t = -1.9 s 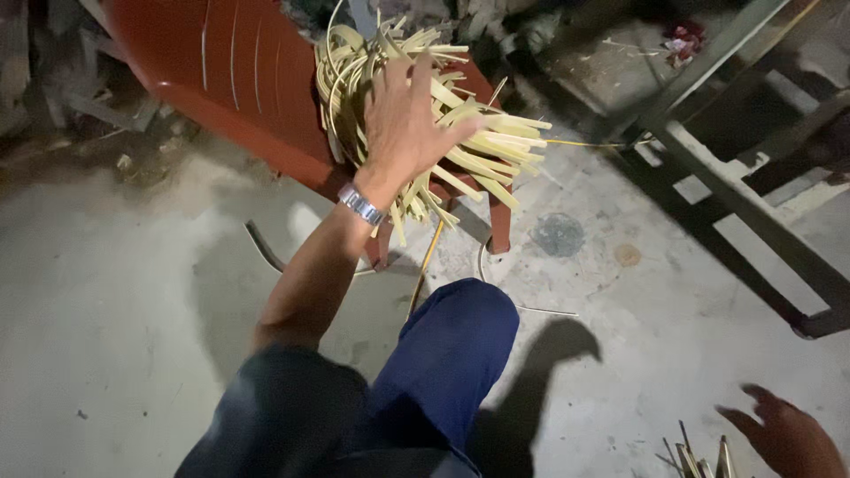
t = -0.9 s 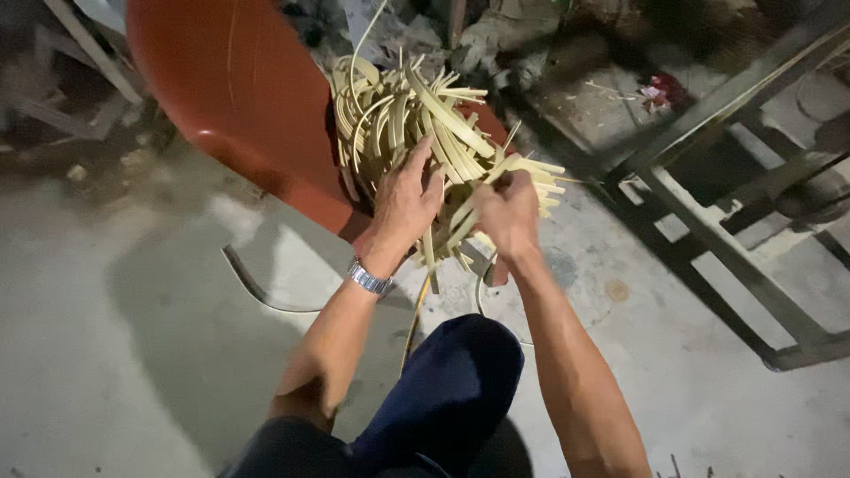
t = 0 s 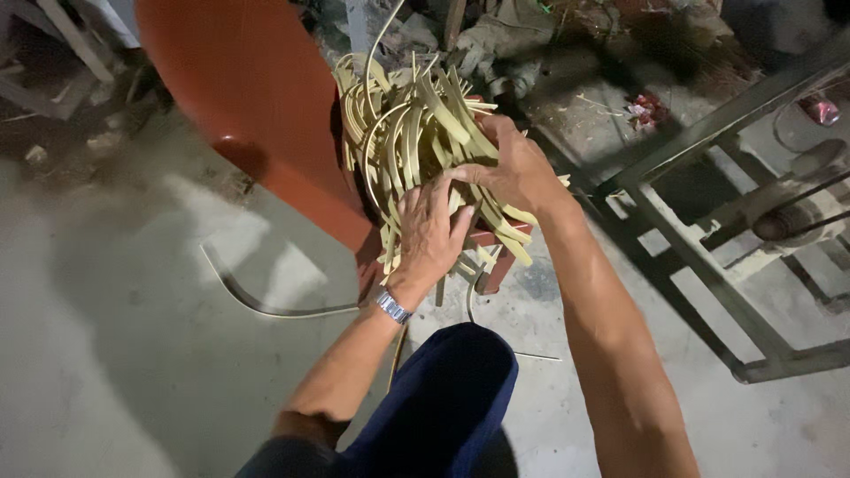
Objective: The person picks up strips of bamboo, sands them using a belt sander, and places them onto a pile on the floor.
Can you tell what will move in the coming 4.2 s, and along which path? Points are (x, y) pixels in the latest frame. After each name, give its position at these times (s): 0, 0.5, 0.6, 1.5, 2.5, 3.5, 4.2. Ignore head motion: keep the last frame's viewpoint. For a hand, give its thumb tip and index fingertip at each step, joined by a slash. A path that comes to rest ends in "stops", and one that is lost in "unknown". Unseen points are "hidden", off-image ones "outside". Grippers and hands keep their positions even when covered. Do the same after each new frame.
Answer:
bunch of curved bamboo strips: (458, 122) (495, 103) (509, 91) (753, 308) outside hidden hidden
left hand: (470, 210)/(451, 167) (469, 214)/(467, 179) (463, 218)/(469, 188) (750, 371)/(744, 366) outside unknown
right hand: (455, 174)/(484, 117) (506, 145)/(517, 116) (523, 134)/(536, 102) (797, 335)/(771, 306) outside unknown

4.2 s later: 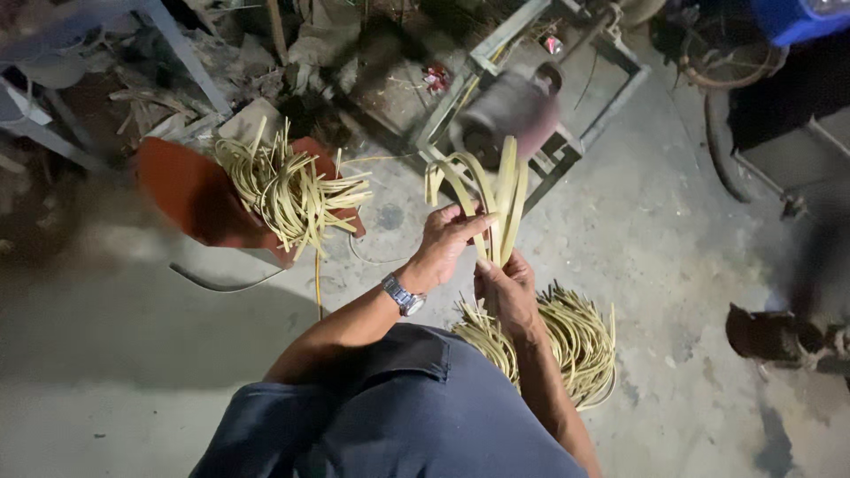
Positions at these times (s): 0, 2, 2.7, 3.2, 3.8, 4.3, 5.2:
bunch of curved bamboo strips: (485, 193) outside (527, 77) (529, 80) (527, 82) (530, 79) (534, 73)
left hand: (487, 218)/(491, 207) (333, 287)/(338, 293) (399, 294)/(404, 299) (403, 294)/(414, 298) (407, 297)/(412, 302) (405, 291)/(407, 298) (408, 283)/(409, 289)
right hand: (483, 261)/(482, 250) (569, 60)/(566, 82) (549, 99)/(558, 114) (551, 103)/(561, 120) (550, 107)/(558, 121) (557, 111)/(562, 124) (554, 102)/(561, 118)

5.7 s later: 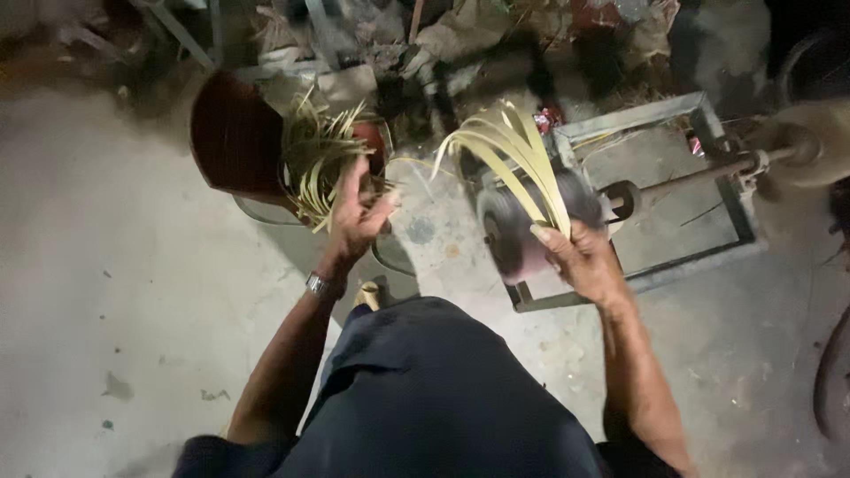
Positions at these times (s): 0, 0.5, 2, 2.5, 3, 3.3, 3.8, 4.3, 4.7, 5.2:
bunch of curved bamboo strips: (518, 159) (503, 210) (537, 207) (552, 200) (539, 206) (534, 206) (529, 203) (541, 205) (559, 205) (574, 176)
left hand: (391, 205)/(364, 169) (426, 242)/(444, 228) (380, 236)/(392, 240) (347, 270)/(359, 269) (352, 269)/(363, 276) (357, 271)/(366, 276) (360, 272)/(367, 279) (354, 275)/(365, 277) (358, 266)/(367, 271) (478, 217)/(459, 113)
right hand: (541, 237)/(536, 245) (577, 241)/(561, 225) (550, 242)/(541, 255) (559, 239)/(559, 258) (542, 243)/(540, 259) (536, 240)/(534, 258) (528, 231)/(527, 253) (564, 253)/(534, 254) (554, 246)/(549, 266) (589, 270)/(575, 281)

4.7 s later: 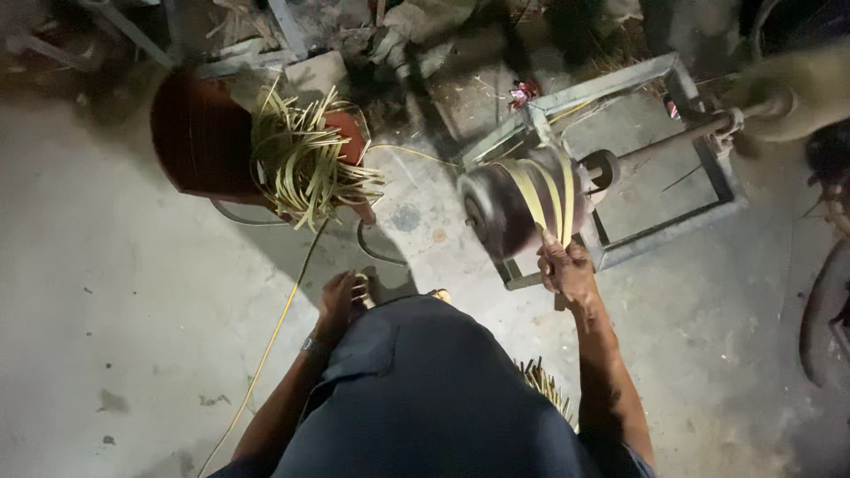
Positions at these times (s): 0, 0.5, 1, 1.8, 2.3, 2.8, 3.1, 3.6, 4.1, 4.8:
bunch of curved bamboo strips: (547, 195) (560, 167) (532, 171) (566, 246) (558, 216) (541, 122) (548, 155) (530, 167) (560, 197) (572, 237)
left hand: (351, 274)/(360, 278) (468, 218)/(438, 115) (472, 174)/(458, 166) (508, 223)/(509, 213) (471, 251)/(464, 252) (476, 231)/(476, 212) (494, 258)/(504, 243) (508, 272)/(507, 266) (503, 299)/(514, 278) (488, 323)/(497, 313)
right hand: (546, 236)/(544, 257) (584, 260)/(571, 271) (565, 264)/(543, 265) (559, 319)/(546, 325) (591, 298)/(580, 301) (490, 205)/(500, 194) (524, 228)/(517, 226) (526, 233)/(520, 245) (534, 271)/(530, 276) (523, 302)/(529, 312)

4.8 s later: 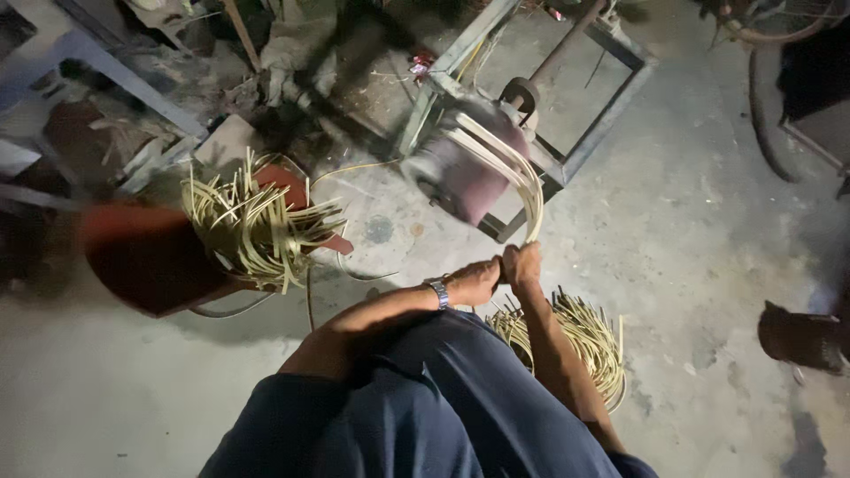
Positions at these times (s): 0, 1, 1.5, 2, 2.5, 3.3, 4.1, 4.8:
bunch of curved bamboo strips: (518, 166) (461, 105) (463, 123) (498, 201) (443, 162) (459, 135) (451, 109) (460, 143)
left hand: (490, 281)/(493, 268) (441, 249)/(438, 228) (408, 255)/(400, 240) (480, 227)/(475, 213) (434, 115)/(435, 124) (452, 230)/(445, 212) (376, 284)/(370, 276) (409, 242)/(399, 232)
right hand: (510, 245)/(520, 250) (487, 170)/(501, 154) (502, 191)/(520, 174) (516, 211)/(525, 187) (443, 229)/(459, 168) (498, 176)/(499, 194) (497, 142)/(507, 135) (515, 178)/(522, 174)

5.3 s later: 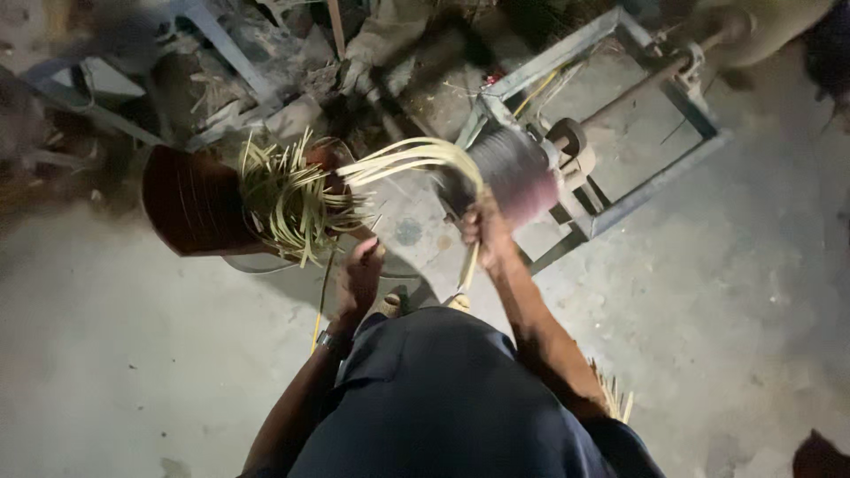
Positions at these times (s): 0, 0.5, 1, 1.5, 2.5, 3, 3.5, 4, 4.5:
bunch of curved bamboo strips: (445, 155) (486, 170) (495, 178) (465, 166) (432, 336) (435, 437) (418, 388) (460, 382) hidden
left hand: (380, 250)/(376, 241) (380, 263)/(379, 247) (342, 265)/(345, 252) (324, 282)/(326, 267) (444, 356)/(443, 362) (371, 387)/(371, 385) (373, 271)/(373, 270) (384, 266)/(388, 260) (342, 277)/(346, 264)
right hand: (482, 191)/(474, 208) (495, 177)/(494, 198) (518, 217)/(513, 233) (484, 228)/(493, 217) (404, 408)/(445, 377) (432, 467)/(429, 468) (427, 414)/(429, 412) (465, 400)/(469, 403) (459, 340)/(472, 337)

